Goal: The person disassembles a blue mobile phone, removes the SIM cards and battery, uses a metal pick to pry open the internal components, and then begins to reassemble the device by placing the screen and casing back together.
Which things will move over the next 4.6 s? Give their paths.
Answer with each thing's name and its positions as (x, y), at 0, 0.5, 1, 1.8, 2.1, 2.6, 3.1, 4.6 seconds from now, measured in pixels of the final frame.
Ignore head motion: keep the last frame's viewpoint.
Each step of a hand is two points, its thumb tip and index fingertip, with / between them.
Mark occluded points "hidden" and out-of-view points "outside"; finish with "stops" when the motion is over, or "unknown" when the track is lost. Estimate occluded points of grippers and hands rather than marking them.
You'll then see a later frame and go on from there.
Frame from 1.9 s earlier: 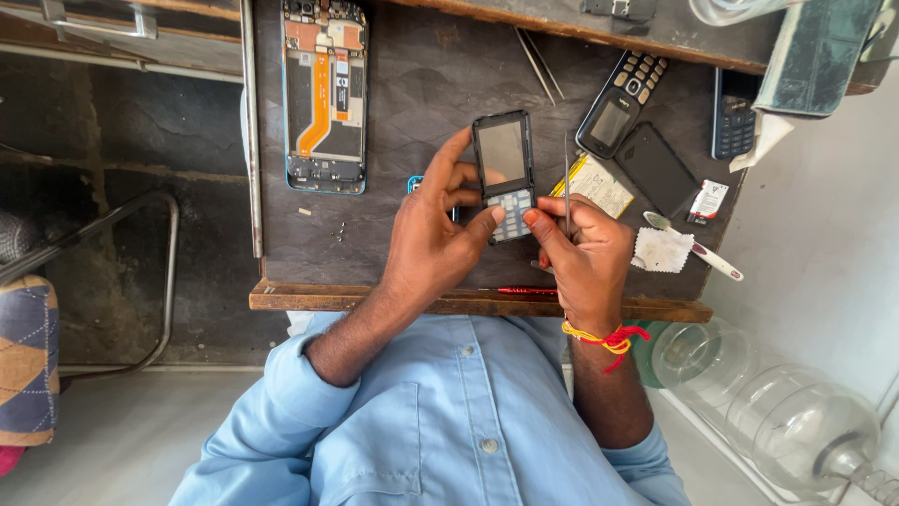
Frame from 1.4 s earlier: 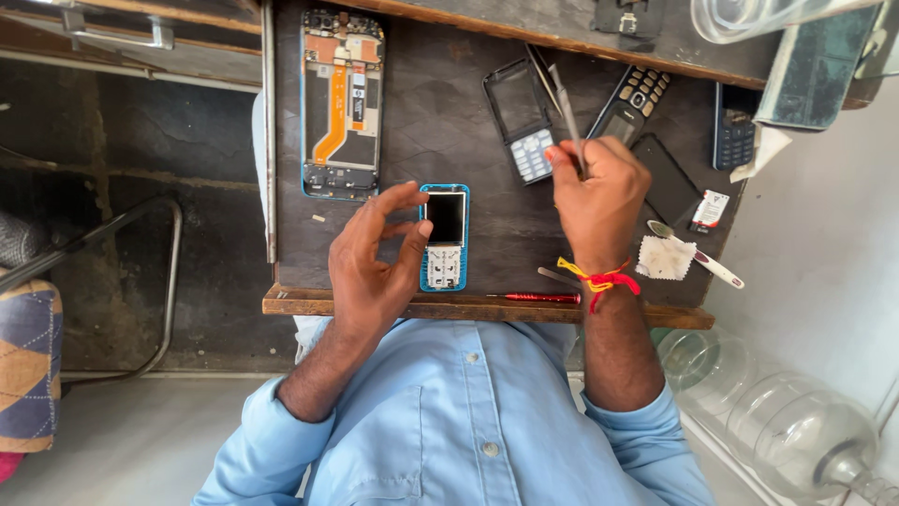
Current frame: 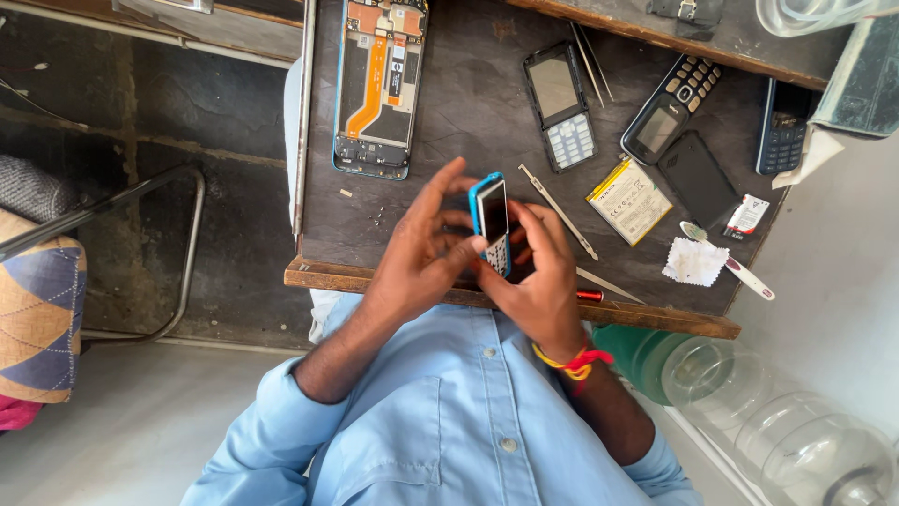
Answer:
blue mobile phone body: (492, 228) (506, 237) (509, 239) (490, 221) (489, 218) (488, 215) (478, 211) (460, 142)
left hand: (486, 244)/(463, 158) (504, 266)/(505, 180) (484, 248)/(493, 170) (464, 217)/(461, 140) (471, 224)/(463, 146) (481, 230)/(467, 150) (472, 227)/(454, 148) (379, 109)/(426, 64)
right hand: (477, 261)/(509, 202) (489, 280)/(509, 210) (488, 275)/(518, 210) (502, 280)/(523, 231) (503, 273)/(522, 225) (508, 272)/(522, 221) (505, 271)/(517, 219) (616, 291)/(624, 287)

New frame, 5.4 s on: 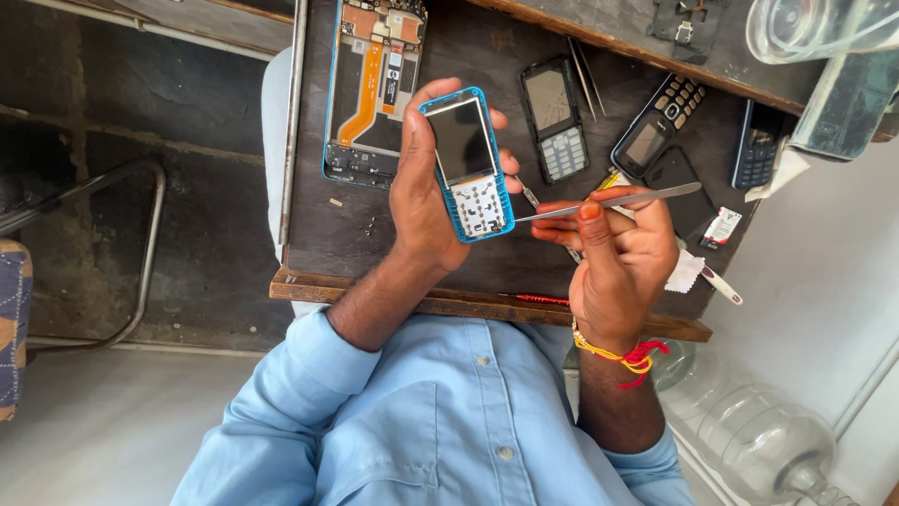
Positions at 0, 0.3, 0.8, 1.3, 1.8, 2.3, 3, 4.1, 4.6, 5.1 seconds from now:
blue mobile phone body: (468, 166) (469, 167) (468, 166) (475, 164) (473, 164) (482, 175) (502, 200) (496, 217) (511, 222) (527, 200)
flat steel tweezers: (608, 202) (616, 199) (575, 280) (540, 289) stops
left hand: (404, 115)/(455, 82) (404, 116)/(456, 83) (405, 117)/(456, 84) (415, 119)/(462, 91) (414, 120)/(466, 94) (432, 121)/(474, 92) (425, 144)/(486, 94) (483, 189)/(497, 111) (521, 222)/(499, 111) (523, 258)/(526, 149)
right hand: (593, 202)/(599, 193) (600, 220)/(615, 184) (585, 290)/(588, 279) (551, 244)/(561, 232) (522, 239)/(533, 225) (519, 240)/(533, 229) (538, 289)/(552, 283) (555, 250)/(567, 241) (563, 251)/(567, 232) (544, 262)/(551, 216)

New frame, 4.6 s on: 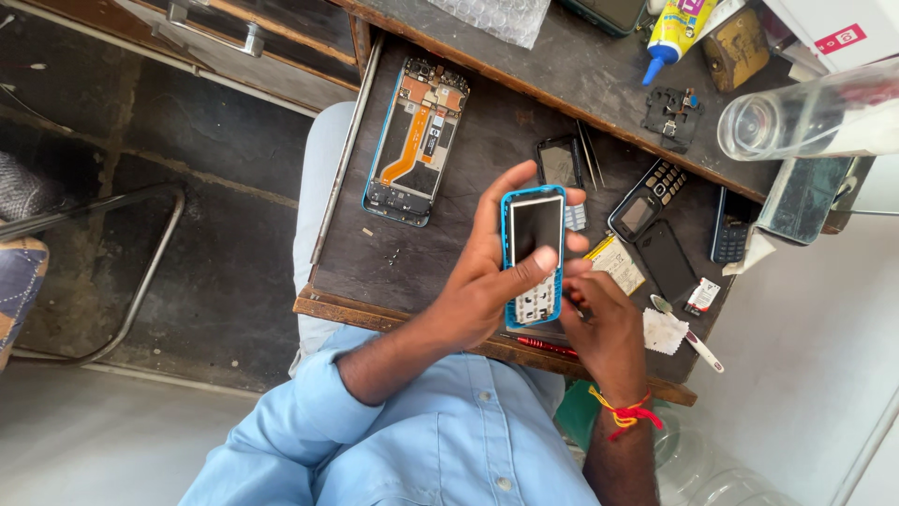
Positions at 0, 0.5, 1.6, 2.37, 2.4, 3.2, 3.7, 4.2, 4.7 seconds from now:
blue mobile phone body: (534, 257) (545, 243) (538, 245) (538, 245) (539, 246) (554, 277) (550, 290) (529, 257) (522, 237)
left hand: (544, 256)/(530, 171) (543, 287)/(548, 202) (523, 290)/(525, 210) (528, 297)/(530, 212) (529, 297)/(531, 214) (531, 285)/(544, 251) (527, 291)/(537, 263) (507, 243)/(490, 173) (507, 242)/(467, 166)
right hand: (563, 296)/(567, 280) (554, 297)/(559, 261) (545, 310)/(553, 261) (535, 307)/(547, 261) (534, 308)/(546, 262) (535, 314)/(546, 273) (530, 317)/(540, 285) (548, 351)/(611, 320) (588, 318)/(587, 320)

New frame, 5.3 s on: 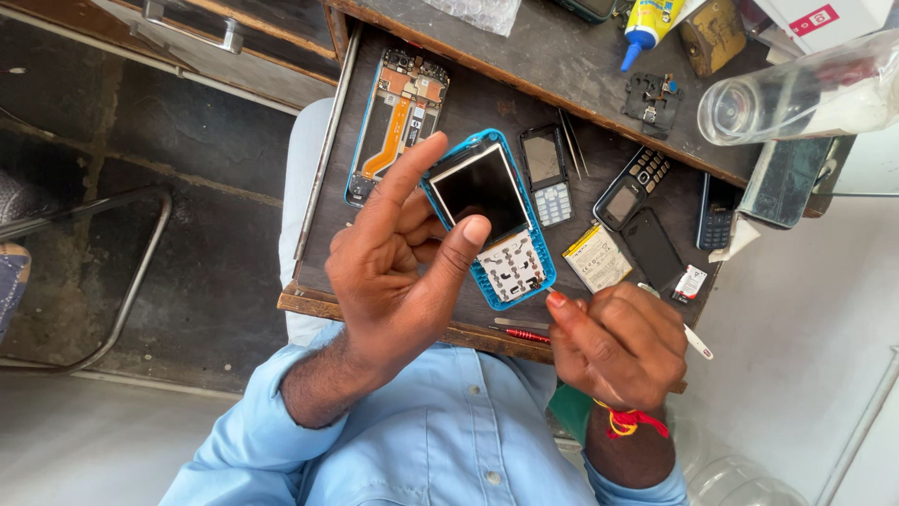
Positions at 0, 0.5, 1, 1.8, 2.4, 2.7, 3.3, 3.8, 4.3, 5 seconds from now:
blue mobile phone body: (489, 221) (503, 231) (522, 239) (516, 254) (450, 256) (425, 254) (423, 242) (441, 257) (397, 268) (366, 268)
left hand: (475, 222)/(433, 143) (491, 232)/(455, 141) (519, 270)/(493, 156) (511, 280)/(496, 172) (439, 209)/(456, 177) (433, 216)/(478, 187) (405, 188)/(420, 164) (422, 209)/(436, 181) (379, 221)/(392, 195) (341, 221)/(354, 192)
right hand: (566, 294)/(551, 292) (555, 296)/(594, 242) (519, 295)/(543, 230) (586, 269)/(585, 241) (498, 322)/(487, 288) (594, 258)/(585, 242) (650, 234)/(662, 225) (596, 254)/(598, 243) outside (367, 89)/(378, 12)

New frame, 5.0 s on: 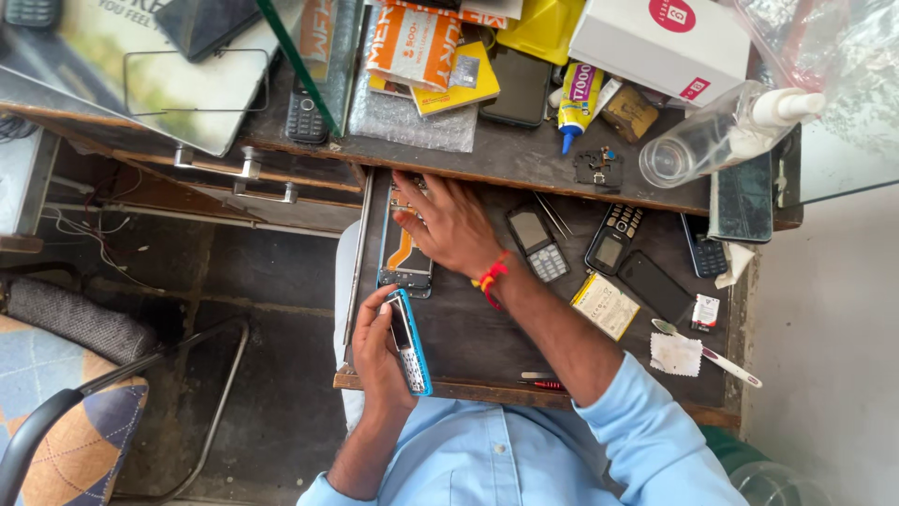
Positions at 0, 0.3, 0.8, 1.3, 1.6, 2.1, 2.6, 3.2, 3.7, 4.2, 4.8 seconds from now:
blue mobile phone body: (407, 342) (408, 348) (422, 347) (425, 342) (440, 347) (460, 326) (490, 320) (471, 312) stops
small red and white phone battery: (705, 313) (705, 313) (705, 313) (705, 313) (705, 313) (702, 330) (511, 356) (519, 355) (531, 337) (517, 338) (477, 327)
left hand: (386, 307)/(394, 285) (385, 308)/(394, 291) (403, 305)/(414, 287) (408, 307)/(420, 290) (408, 301)/(448, 293) (423, 262)/(488, 270) (484, 307)/(521, 272) (471, 281)/(502, 259) (463, 278)/(496, 262) (457, 278)/(496, 262) (465, 278)/(500, 265)
right hand: (397, 217)/(400, 172) (396, 207)/(410, 168) (516, 387)/(526, 372) (523, 416)/(535, 399) (708, 341)/(727, 320) (694, 338)/(714, 313) (537, 351)/(526, 336) (539, 342)/(535, 330) (546, 357)/(562, 343) (523, 348)/(525, 308) (495, 319)/(493, 302)

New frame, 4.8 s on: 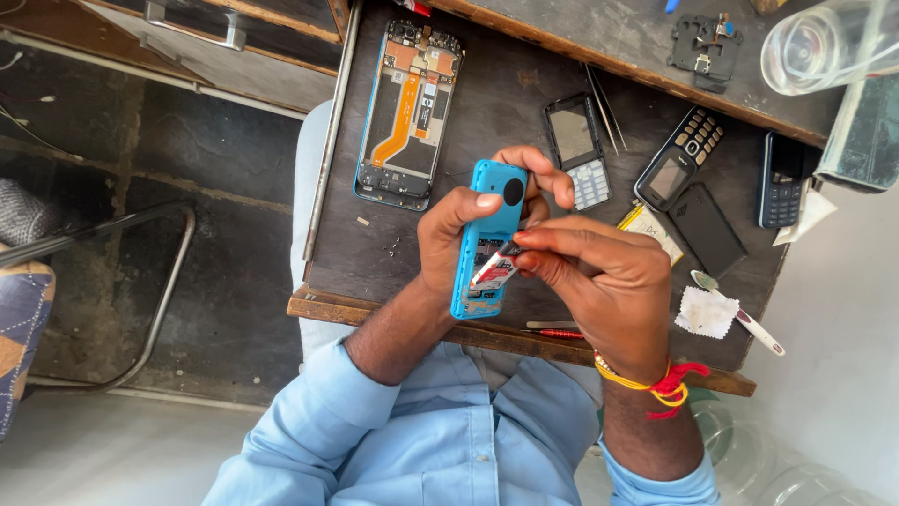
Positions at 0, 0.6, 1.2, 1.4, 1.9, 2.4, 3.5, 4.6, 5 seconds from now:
blue mobile phone body: (489, 239) (487, 231) (481, 238) (482, 241) (533, 196) (603, 119) (621, 126) (585, 118) (572, 105)
small red and white phone battery: (496, 266) (491, 245) (476, 264) (473, 269) hidden hidden hidden hidden hidden
left hand: (487, 194)/(540, 177) (491, 168)/(523, 173) (492, 186)/(529, 183) (495, 194)/(531, 189) (550, 134)/(530, 102) (599, 94)/outside (613, 106)/(626, 7) (576, 72)/(602, 21) (561, 45)/(585, 33)
right hand: (522, 255)/(523, 232) (523, 222)/(516, 202) (495, 260)/(498, 228) (464, 298)/(483, 244) (517, 268)/(520, 204) (625, 167)/(586, 136) (630, 162)/(605, 140) (616, 349)/(609, 337) (620, 340)/(622, 324)

